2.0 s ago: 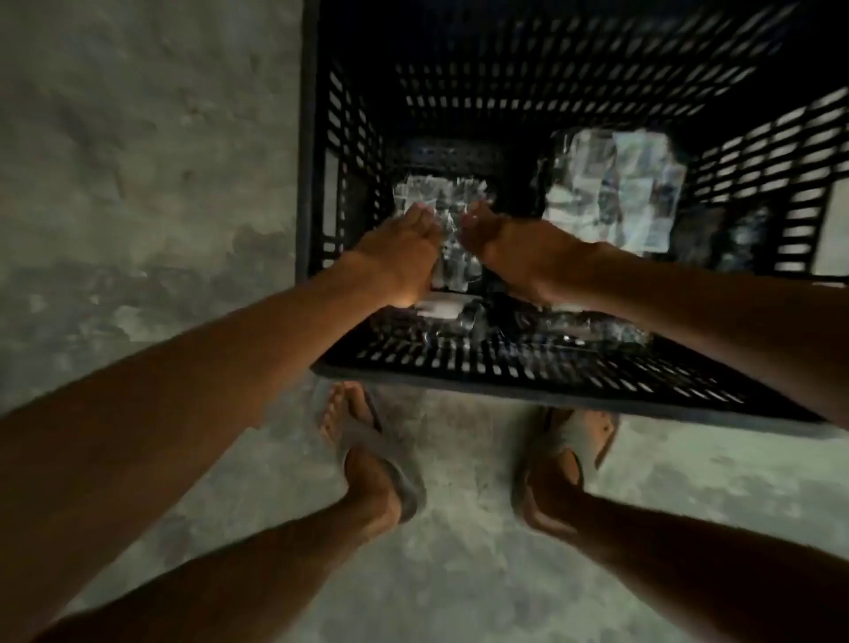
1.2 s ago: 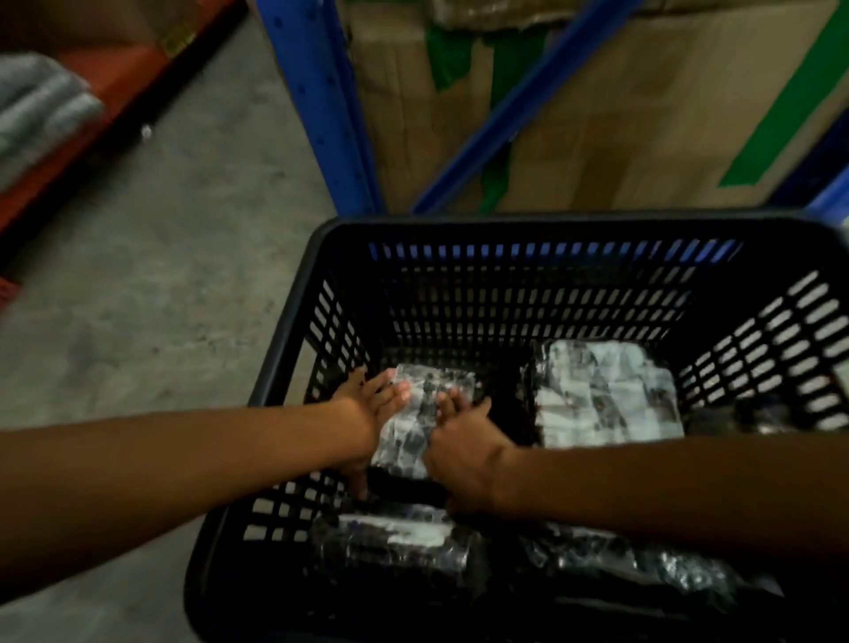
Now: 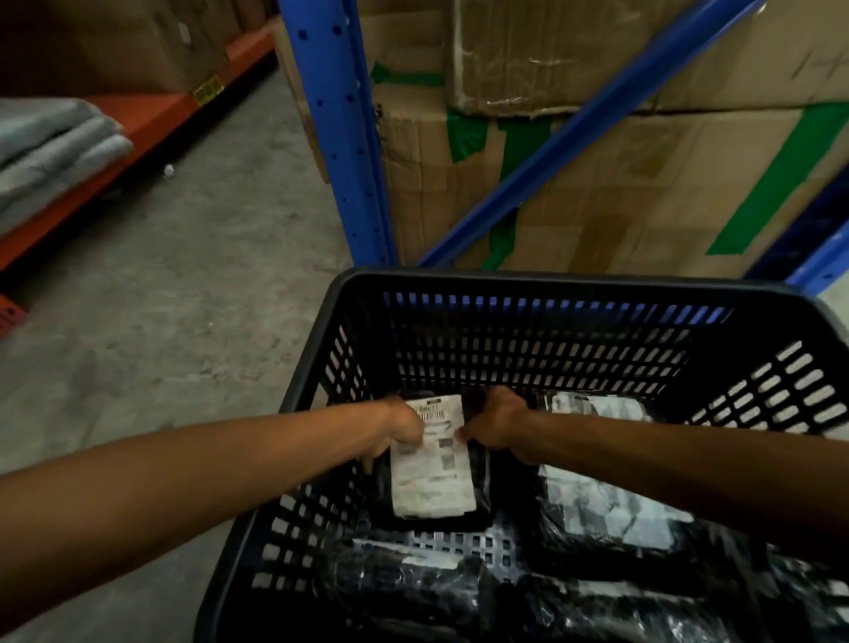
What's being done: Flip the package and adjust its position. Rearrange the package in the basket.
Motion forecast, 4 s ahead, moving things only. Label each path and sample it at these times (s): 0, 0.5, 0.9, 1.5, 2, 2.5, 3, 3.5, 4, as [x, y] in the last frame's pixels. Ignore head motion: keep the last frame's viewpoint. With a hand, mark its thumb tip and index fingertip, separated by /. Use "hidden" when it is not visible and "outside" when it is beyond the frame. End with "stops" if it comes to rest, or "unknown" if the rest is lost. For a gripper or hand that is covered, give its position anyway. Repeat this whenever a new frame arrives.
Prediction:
small black parcel with white label: [432, 457] [432, 433] [432, 433] [432, 433] hidden hidden hidden hidden hidden
black wrapped parcel with white label: [610, 477] [610, 477] [596, 453] [606, 408] [494, 407] [438, 409] [428, 424] [428, 424] hidden
black parcel with barcode and QR label: [409, 583] [409, 583] [409, 583] [409, 583] [409, 583] [409, 583] [430, 581] [430, 585] [453, 462]
left hand: [408, 442]/[403, 420] [517, 495]/[514, 410] [504, 484]/[556, 415] [554, 429]/[560, 381] [414, 343]/[433, 399] [401, 391]/[393, 360] [402, 580]/[413, 551] [386, 568]/[395, 526] [390, 417]/[389, 411]
right hand: [454, 437]/[472, 419] [621, 453]/[586, 404] [646, 489]/[592, 442] [690, 427]/[635, 392] [525, 372]/[517, 367] [463, 379]/[483, 400] [494, 558]/[507, 484] [469, 560]/[486, 488] [507, 390]/[509, 373]

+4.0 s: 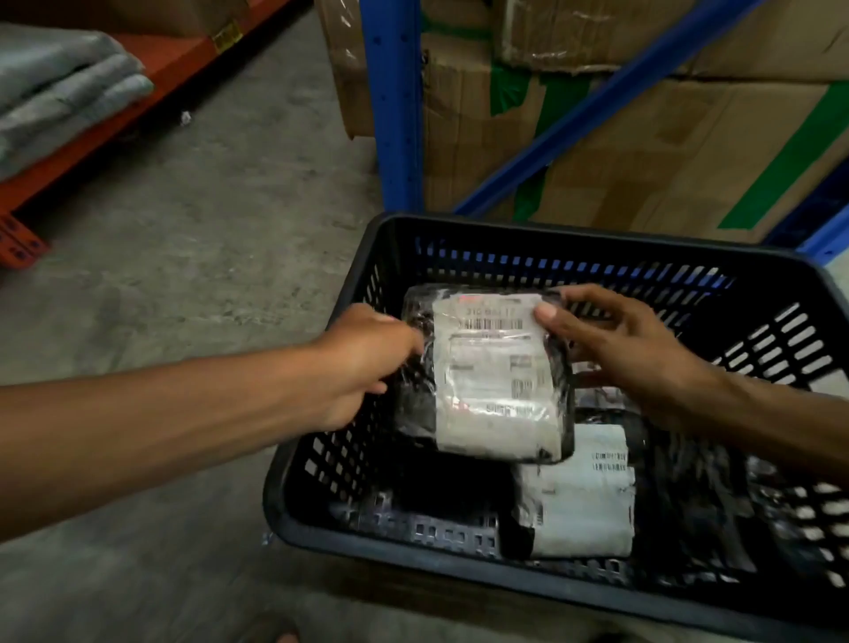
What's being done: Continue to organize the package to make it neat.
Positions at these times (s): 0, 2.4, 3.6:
black parcel with barcode and QR label: [488, 374] [474, 343] [474, 343]
left hand: [427, 340]/[427, 334] [592, 411]/[582, 411] [599, 482]/[555, 475]
right hand: [539, 317]/[537, 308] [621, 366]/[620, 376] [630, 455]/[604, 411]

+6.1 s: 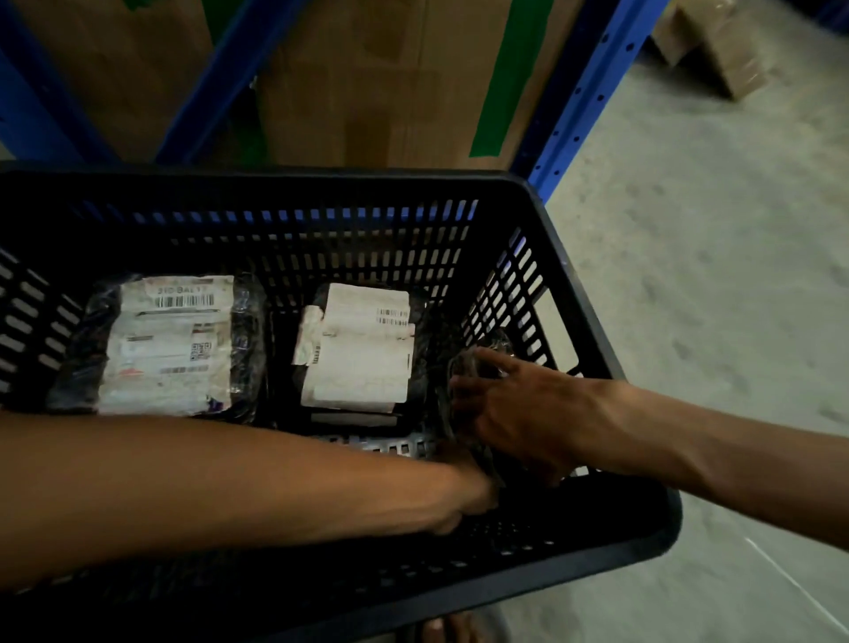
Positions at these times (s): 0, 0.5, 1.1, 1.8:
black parcel with crumpled label: [497, 424] [497, 446] [416, 318] [369, 320]
right hand: [532, 460]/[474, 421] [530, 498]/[494, 485] [459, 158]/[425, 224] [398, 283]/[415, 278]

